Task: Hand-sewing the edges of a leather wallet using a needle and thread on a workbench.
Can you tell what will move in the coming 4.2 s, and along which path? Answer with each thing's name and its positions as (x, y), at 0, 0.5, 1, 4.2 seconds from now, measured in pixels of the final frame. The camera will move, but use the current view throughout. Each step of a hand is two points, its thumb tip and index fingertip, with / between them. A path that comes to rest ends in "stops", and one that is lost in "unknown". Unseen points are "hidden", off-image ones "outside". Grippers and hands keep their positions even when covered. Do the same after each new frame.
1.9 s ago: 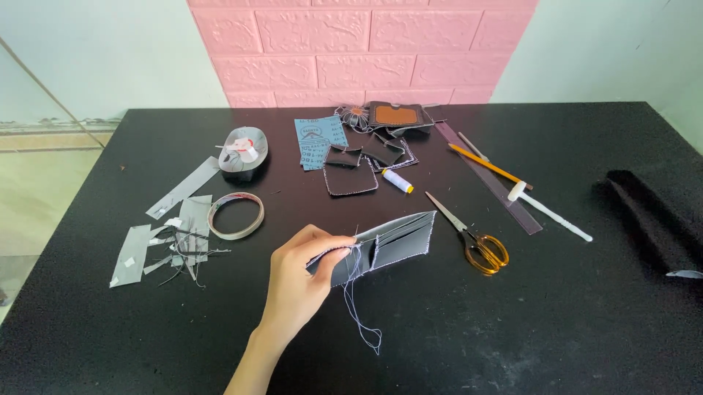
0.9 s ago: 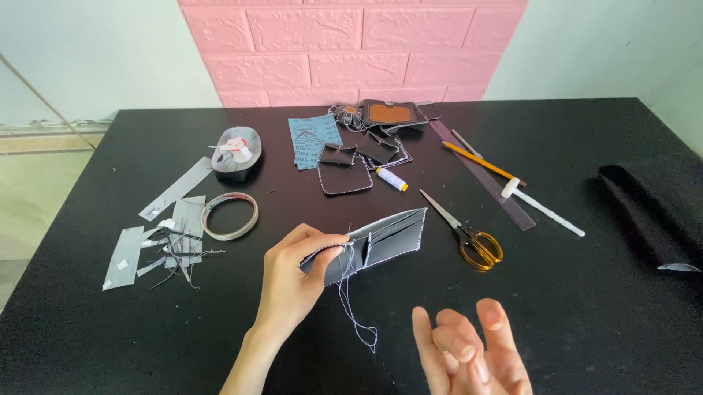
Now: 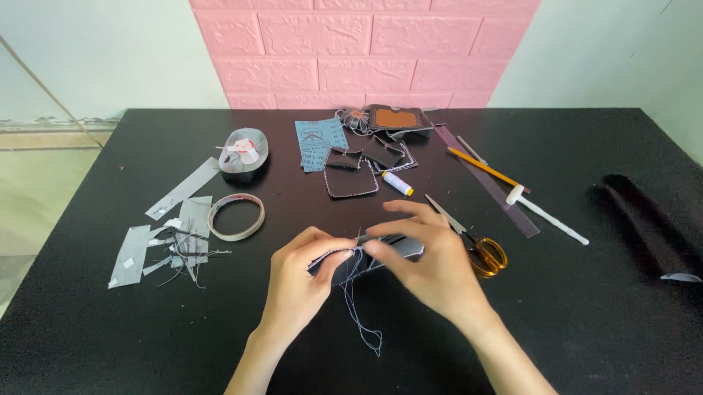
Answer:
black leather wallet: (358, 257) (365, 264) (360, 244) (343, 231)
sewing needle with white thread: (359, 237) (364, 244) (477, 204) (331, 343)
left hand: (347, 250)/(355, 243) (354, 255)/(359, 253) (338, 247)/(344, 238) (327, 245)/(333, 237)
right hand: (372, 245)/(370, 232) (373, 228)/(370, 237) (498, 190)/(488, 193) outside/(431, 385)

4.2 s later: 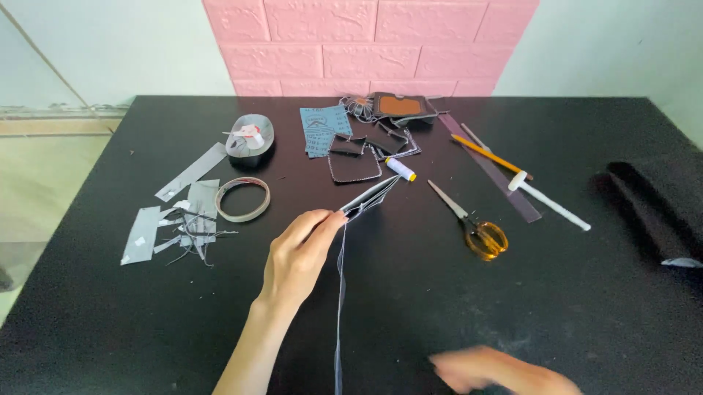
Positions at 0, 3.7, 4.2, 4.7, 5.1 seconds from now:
black leather wallet: (351, 211) (361, 226) (369, 246) (360, 248) (359, 252)
sewing needle with white thread: (339, 318) hidden (415, 264) (358, 233) (358, 234)
left hand: (336, 224)/(342, 216) (346, 227)/(343, 221) (349, 235)/(354, 229) stops

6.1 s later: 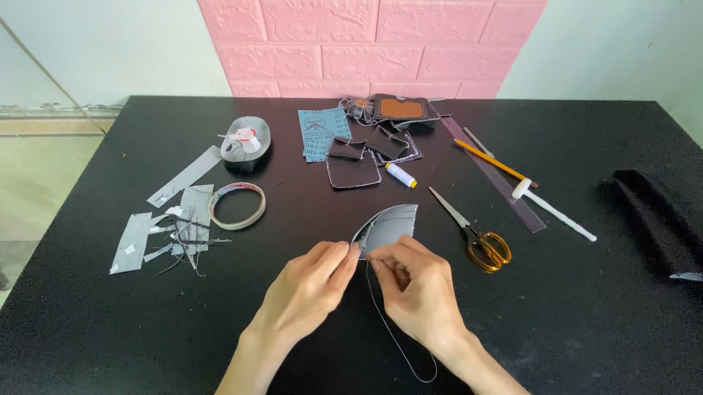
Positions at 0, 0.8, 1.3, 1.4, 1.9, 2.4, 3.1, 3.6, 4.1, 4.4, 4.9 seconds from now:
black leather wallet: (373, 237) (373, 234) (376, 229) (378, 228) (389, 229) (377, 229) (390, 222) (379, 223) (358, 240) stops
sewing needle with white thread: (365, 259) (365, 256) (371, 249) (371, 249) (378, 248) (365, 250) (378, 247) (364, 252) (367, 270) stops
left hand: (341, 259)/(353, 248) (354, 254)/(352, 250) (351, 251)/(358, 247) (352, 251)/(361, 246) (363, 261)/(371, 246) (341, 247)/(357, 239) (354, 260)/(373, 244) (345, 247)/(363, 235) (332, 278)/(358, 268) (340, 276)/(359, 269) (347, 279)/(362, 270)
right hand: (377, 265)/(369, 264) (371, 259)/(370, 254) (396, 260)/(381, 264) (395, 257)/(379, 263) (393, 259)/(382, 258) (369, 252)/(368, 251) (395, 253)/(383, 251) (368, 251)/(364, 250) (371, 278)/(367, 278) stops

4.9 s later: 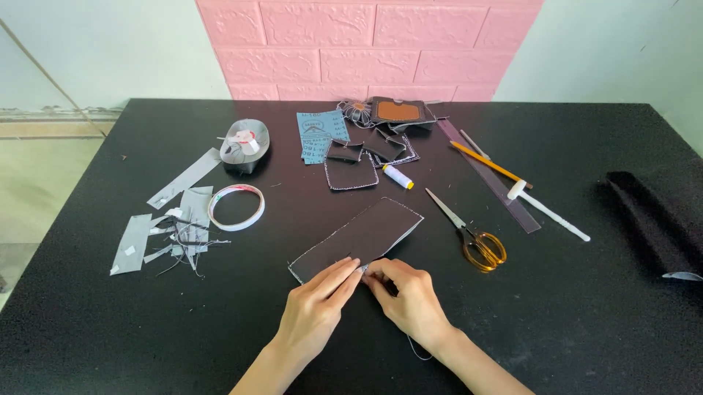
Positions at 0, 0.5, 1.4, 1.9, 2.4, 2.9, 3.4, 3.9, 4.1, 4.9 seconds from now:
black leather wallet: (356, 240) (354, 240) (356, 205) (339, 203) (346, 237) (346, 247) (350, 251) (350, 255) (351, 255) (362, 240)
sewing needle with white thread: (364, 271) (363, 273) (353, 239) (369, 274) (350, 215) (341, 213) (349, 194) (345, 187) (347, 185) (349, 233)
left hand: (344, 279)/(359, 270) (338, 281)/(358, 271) (327, 219)/(339, 207) (303, 217)/(317, 205) (316, 229)/(336, 221) (343, 238)/(344, 226) (343, 239)/(349, 228) (353, 242)/(349, 228) (351, 244)/(349, 230) (342, 239)/(348, 229)
right hand: (366, 282)/(363, 274) (364, 280)/(363, 273) (359, 257)/(360, 260) (417, 356)/(398, 340) (357, 212)/(355, 221) (343, 207)/(346, 221) (352, 201)/(319, 184) (351, 195)/(320, 182) (359, 185)/(331, 177) (431, 258)/(426, 245)

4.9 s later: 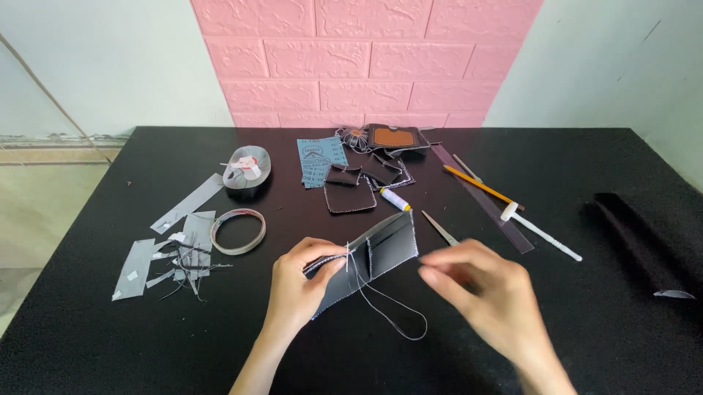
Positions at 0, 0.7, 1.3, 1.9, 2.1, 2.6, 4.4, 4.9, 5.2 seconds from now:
black leather wallet: (361, 261) (358, 254) (347, 256) (346, 256) (346, 256) (347, 257) (353, 233) (364, 241) (379, 272)
sewing needle with white thread: (348, 255) (360, 282) (357, 290) (354, 291) (357, 289) (357, 292) hidden hidden hidden
left hand: (342, 260)/(347, 251) (348, 285)/(357, 279) (341, 299)/(351, 286) (339, 299)/(350, 289) (338, 299)/(353, 287) (338, 301)/(353, 291) (330, 251)/(341, 238) (332, 258)/(344, 245) (346, 267)/(346, 262)
right hand: (428, 278)/(423, 265) (361, 283)/(361, 278) (361, 298)/(356, 287) (356, 297)/(357, 291) stops

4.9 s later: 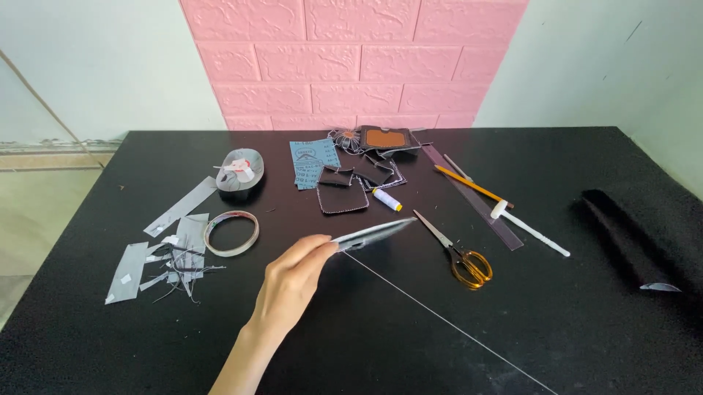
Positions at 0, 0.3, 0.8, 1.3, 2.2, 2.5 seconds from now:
black leather wallet: (354, 239) (368, 270) (361, 274) (353, 276) (349, 282) (348, 282)
sewing needle with white thread: hidden hidden (438, 370) (348, 265) stops
left hand: (322, 256)/(334, 244) (336, 265)/(336, 261) (339, 272)/(340, 263) (335, 264)/(336, 261) stops

